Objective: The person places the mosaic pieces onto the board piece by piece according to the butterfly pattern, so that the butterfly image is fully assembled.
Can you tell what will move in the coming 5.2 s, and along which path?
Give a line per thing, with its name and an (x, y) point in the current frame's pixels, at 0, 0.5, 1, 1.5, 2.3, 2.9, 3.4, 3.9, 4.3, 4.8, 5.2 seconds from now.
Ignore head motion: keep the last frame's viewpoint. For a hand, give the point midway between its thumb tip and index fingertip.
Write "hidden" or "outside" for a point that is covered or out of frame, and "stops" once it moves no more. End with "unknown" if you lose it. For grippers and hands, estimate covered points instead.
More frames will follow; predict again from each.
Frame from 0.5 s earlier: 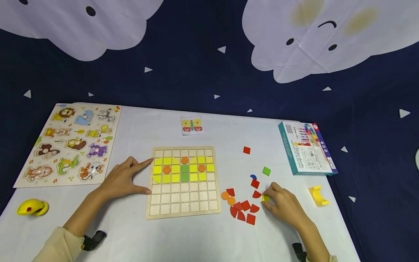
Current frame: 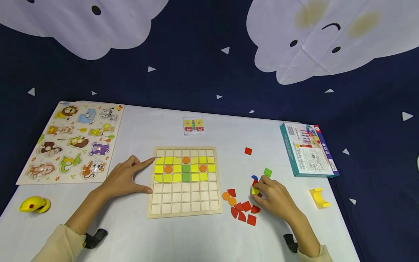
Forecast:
yellow quarter-circle tile: (255, 191) (231, 181) (212, 176) stops
red quarter-circle tile: (232, 192) (232, 192) (232, 192) (232, 192) (232, 192) (232, 192) (235, 192) (230, 189) (209, 185) (181, 186) (164, 187)
right hand: (254, 194) (229, 184) (212, 179) (210, 179) (221, 180) (234, 193) (237, 193) (232, 190) (212, 187) (187, 186) (169, 186)

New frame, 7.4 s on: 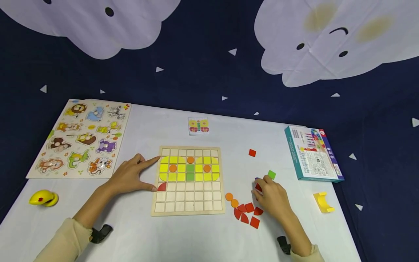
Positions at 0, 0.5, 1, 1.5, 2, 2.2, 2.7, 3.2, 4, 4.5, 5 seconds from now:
red square tile: (259, 187) (259, 186) (255, 185) (232, 182) (204, 184) (194, 185) (176, 186) (171, 186) stops
right hand: (255, 188) (262, 189) (257, 188) (235, 185) (207, 186) (197, 186) (182, 187) (174, 186) (210, 167) (248, 155) (254, 155)

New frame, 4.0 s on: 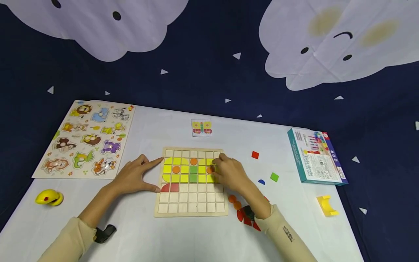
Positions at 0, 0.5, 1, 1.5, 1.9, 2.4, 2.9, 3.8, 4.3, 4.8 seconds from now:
red square tile: (255, 155) (255, 155) (255, 154) (255, 157) (240, 163) (214, 174) (193, 182) (183, 188) stops
right hand: (213, 169) (251, 157) (257, 157) (256, 159) (242, 165) (216, 176) (196, 185) (185, 188) (220, 176) (262, 172)

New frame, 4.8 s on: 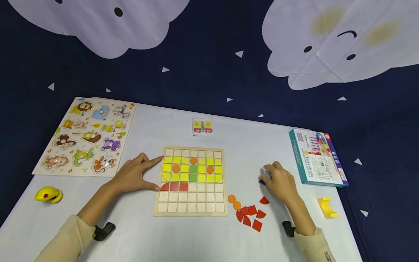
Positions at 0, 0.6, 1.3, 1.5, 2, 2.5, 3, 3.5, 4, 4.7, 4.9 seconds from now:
green square tile: (276, 177) (277, 177) (261, 175) (249, 174) (214, 181) (194, 186) stops
right hand: (263, 173) (278, 179) (263, 178) (251, 178) (217, 184) (198, 189) (192, 189) (204, 190) (238, 193) (252, 207) (253, 208)

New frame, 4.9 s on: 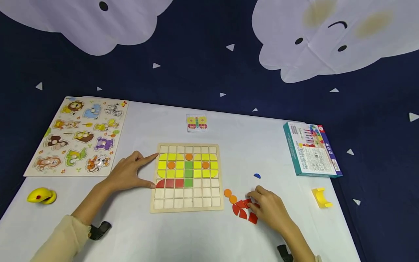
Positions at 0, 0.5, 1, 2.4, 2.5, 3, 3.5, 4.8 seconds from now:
red square tile: (247, 204) (249, 203) (243, 196) (197, 183) stops
red square tile: (253, 218) (253, 218) (253, 218) (253, 218) (253, 218) (253, 218) (253, 218) (245, 209)
right hand: (248, 202) (250, 206) (244, 199) (198, 185) (198, 185) (221, 188) (247, 200) (247, 210)

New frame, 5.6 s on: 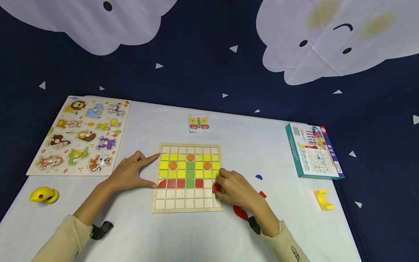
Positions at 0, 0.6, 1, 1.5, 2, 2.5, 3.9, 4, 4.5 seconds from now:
red square tile: (217, 188) (207, 183) stops
red quarter-circle tile: (259, 208) (259, 208) (259, 208) (259, 208) (259, 208) (259, 208) (251, 200) (246, 197) (225, 187)
right hand: (218, 191) (209, 185) (210, 187) (237, 193) (257, 207) (261, 213) (252, 201) (247, 199) (224, 188)

